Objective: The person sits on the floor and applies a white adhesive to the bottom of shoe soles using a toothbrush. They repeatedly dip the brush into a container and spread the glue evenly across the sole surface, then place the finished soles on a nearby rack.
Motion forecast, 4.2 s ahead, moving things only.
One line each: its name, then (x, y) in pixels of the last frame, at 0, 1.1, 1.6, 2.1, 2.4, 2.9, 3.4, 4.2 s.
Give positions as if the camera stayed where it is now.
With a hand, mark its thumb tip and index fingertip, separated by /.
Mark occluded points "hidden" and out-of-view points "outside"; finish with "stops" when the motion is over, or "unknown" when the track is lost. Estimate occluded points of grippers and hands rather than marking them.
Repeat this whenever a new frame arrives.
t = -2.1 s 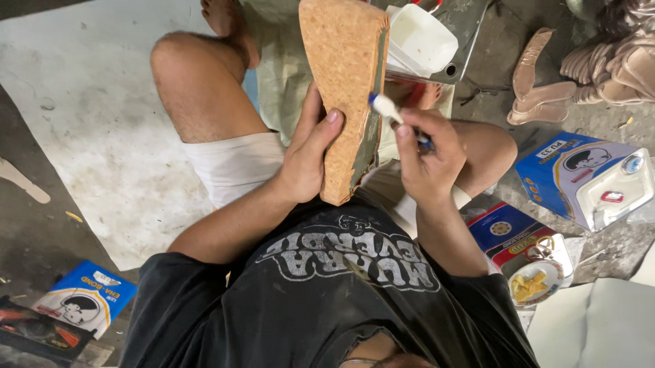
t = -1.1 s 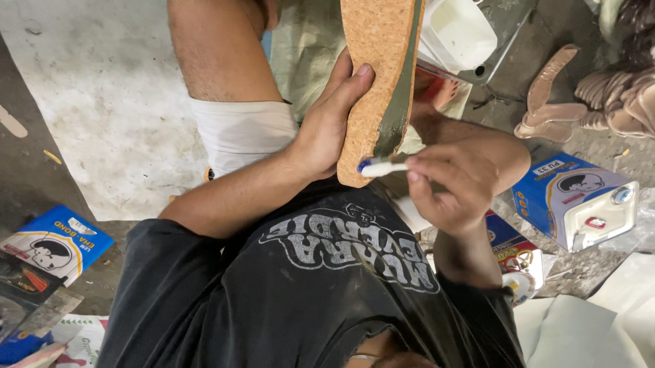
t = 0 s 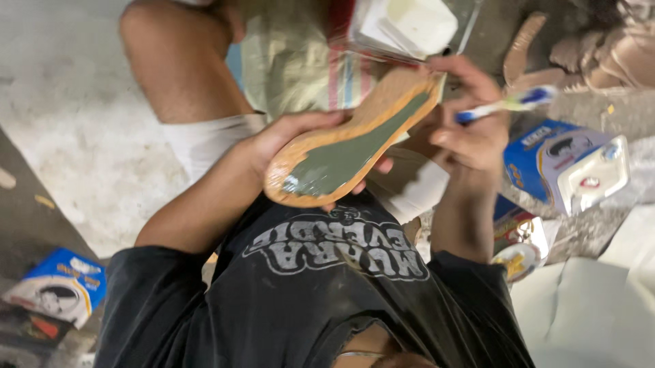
white and blue toothbrush: (504, 105) (453, 21) (418, 109) (392, 123) (395, 123) (409, 110) (406, 122) (382, 116)
cork wedge sole with green bottom: (350, 141) (314, 66) (338, 63) (351, 75) (353, 97) (359, 122) (360, 117) (340, 109)
left hand: (338, 108)/(389, 136) (325, 104)/(291, 49) (341, 131)/(322, 85) (356, 148)/(347, 96) (359, 159)/(352, 85) (358, 167)/(361, 74) (347, 146)/(352, 63) (296, 75)/(342, 23)
right hand: (427, 145)/(439, 90) (438, 19)/(433, 10) (423, 111)/(424, 100) (393, 125)/(397, 116) (397, 122)/(401, 117) (417, 112)/(421, 104) (413, 120)/(416, 112) (393, 113)/(392, 104)

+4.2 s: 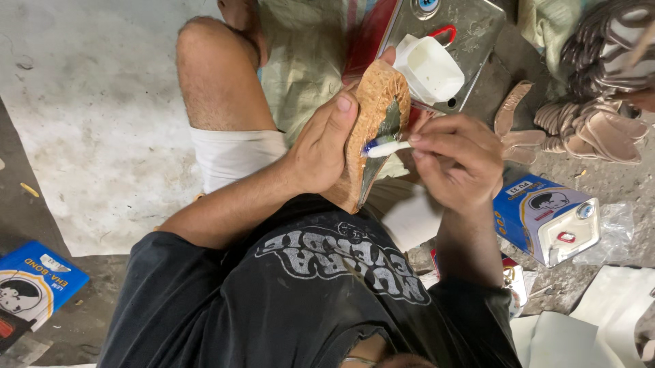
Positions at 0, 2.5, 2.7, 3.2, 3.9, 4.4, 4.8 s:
white and blue toothbrush: (407, 144) outside (529, 34) (550, 103) (523, 123) (502, 96) (486, 90)
cork wedge sole with green bottom: hidden hidden hidden hidden (266, 195) (247, 146) (337, 147)
left hand: (346, 98)/(385, 62) outside outside (233, 194)/(221, 187) (272, 191)/(263, 177) (194, 125)/(274, 130) (315, 120)/(349, 138)
right hand: (417, 143)/(418, 135) outside (480, 31)/(488, 22) (497, 98)/(500, 98) (483, 117)/(492, 110) (496, 98)/(503, 86) (473, 81)/(470, 76)

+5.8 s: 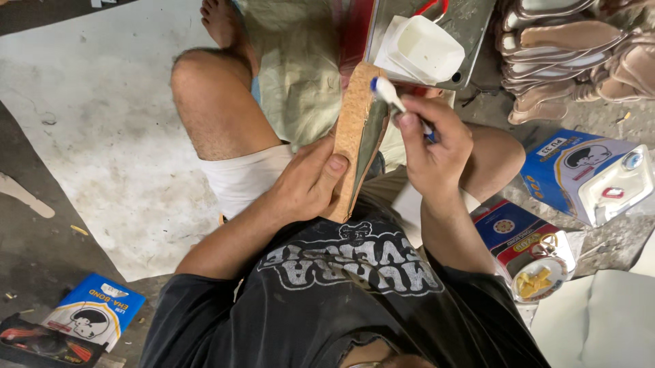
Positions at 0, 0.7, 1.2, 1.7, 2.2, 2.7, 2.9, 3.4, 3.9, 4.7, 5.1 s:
white and blue toothbrush: (402, 108) (387, 135) (413, 120) (452, 56) (403, 124) (392, 126) (386, 143) (382, 169) (483, 99) (399, 143) (394, 153)
cork wedge sole with green bottom: (358, 141) (355, 133) (323, 114) (311, 126) (336, 106) (353, 120) (344, 117) (336, 117) (358, 144) (356, 118) (348, 140)
left hand: (344, 155)/(357, 143) (336, 139)/(352, 118) (292, 92)/(341, 102) (297, 108)/(323, 107) (317, 109)/(335, 78) (335, 133)/(340, 92) (328, 123)/(329, 79) (323, 115)/(329, 75) (330, 132)/(372, 119) (353, 177)/(342, 132) (352, 189)/(348, 137)
right hand: (405, 117)/(408, 103) (395, 137)/(396, 130) (416, 121)/(416, 113) (447, 63)/(442, 56) (410, 127)/(408, 114) (399, 127)/(398, 117) (393, 144)/(391, 137) (392, 164)/(389, 162) (445, 115)/(438, 77) (403, 147)/(405, 136) (398, 150)/(400, 143)

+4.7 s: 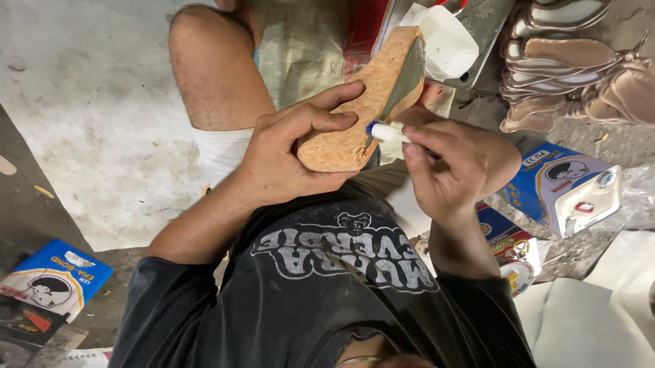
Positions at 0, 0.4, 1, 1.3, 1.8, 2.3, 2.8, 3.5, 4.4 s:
white and blue toothbrush: (407, 140) (403, 151) (408, 148) (472, 176) (454, 130) (428, 109) (420, 110) (375, 166) (467, 93)
cork wedge sole with green bottom: (368, 107) (357, 130) (362, 153) (370, 145) (311, 32) (348, 99) (356, 109) (347, 89) (320, 80)
left hand: (356, 171)/(351, 121) (353, 183)/(356, 127) (354, 196)/(368, 140) (337, 185)/(349, 117) (283, 21)/outside (323, 60)/(359, 50) (336, 69)/(367, 65) (309, 44)/(332, 25) (297, 75)/(331, 66)
right hand: (410, 145)/(415, 134) (407, 148)/(411, 141) (421, 144)/(419, 139) (483, 168)/(472, 150) (456, 145)/(463, 118) (429, 120)/(437, 103) (426, 120)/(430, 106) (388, 166)/(387, 157) (477, 98)/(474, 88)

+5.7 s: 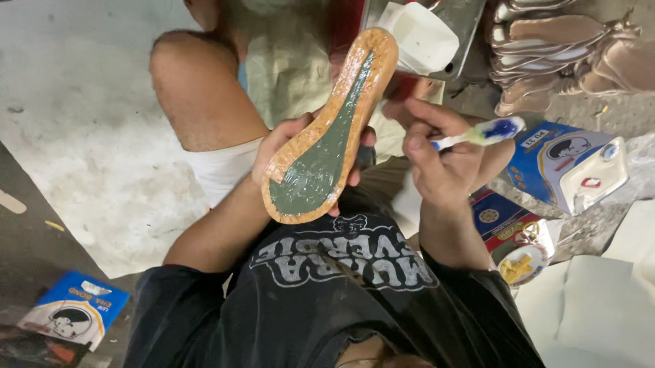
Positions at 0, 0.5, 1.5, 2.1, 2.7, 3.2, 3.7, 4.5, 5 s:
white and blue toothbrush: (471, 136) (426, 159) (381, 204) (353, 212) (361, 151) (362, 154) (424, 98) (428, 86) (486, 104)
cork wedge sole with green bottom: (333, 131) (341, 128) (315, 94) (318, 87) (337, 104) (337, 107) (292, 98) (283, 105) (355, 93)
left hand: (304, 116)/(360, 109) (312, 116)/(364, 111) (281, 80)/(333, 75) (286, 83)/(295, 51) (307, 92)/(335, 65) (308, 95)/(345, 71) (257, 80)/(317, 75) (252, 80)/(318, 105) (258, 71)/(281, 41)
right hand: (415, 141)/(419, 107) (386, 139)/(390, 105) (358, 177)/(373, 135) (350, 189)/(335, 155) (373, 151)/(372, 145) (375, 151)/(372, 146) (399, 110)/(393, 104) (377, 126)/(407, 61) (426, 132)/(470, 46)

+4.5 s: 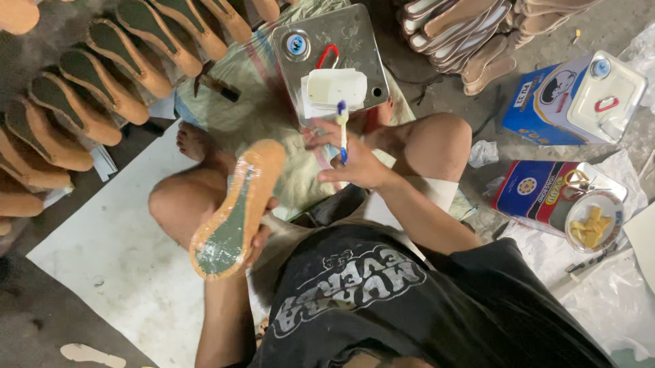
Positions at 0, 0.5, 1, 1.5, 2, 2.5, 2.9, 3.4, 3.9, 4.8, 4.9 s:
white and blue toothbrush: (343, 131) (373, 127) (362, 100) (353, 90) (322, 189) (308, 198) (306, 190) (293, 184) (288, 178) outside hidden
cork wedge sole with green bottom: (237, 210) (280, 173) (244, 172) (250, 192) (257, 194) (268, 208) (265, 217) (256, 217) (264, 217) hidden hidden
left hand: (208, 206)/(263, 195) (208, 199)/(221, 168) (222, 216)/(191, 175) (266, 226)/(219, 193) (291, 239)/(243, 202) (296, 242)/(248, 191) (249, 234)/(242, 177) (223, 223)/(239, 173) (207, 203)/(243, 159) (213, 87)/(200, 75) (218, 88)/(209, 74)
right hand: (323, 181)/(319, 124) (340, 172)/(339, 96) (353, 124)/(361, 93) (352, 94)/(349, 90) (329, 192)/(321, 183) (314, 198)/(309, 191) (314, 186)/(307, 182) (301, 184)/(294, 179) (306, 187)/(301, 182) unknown

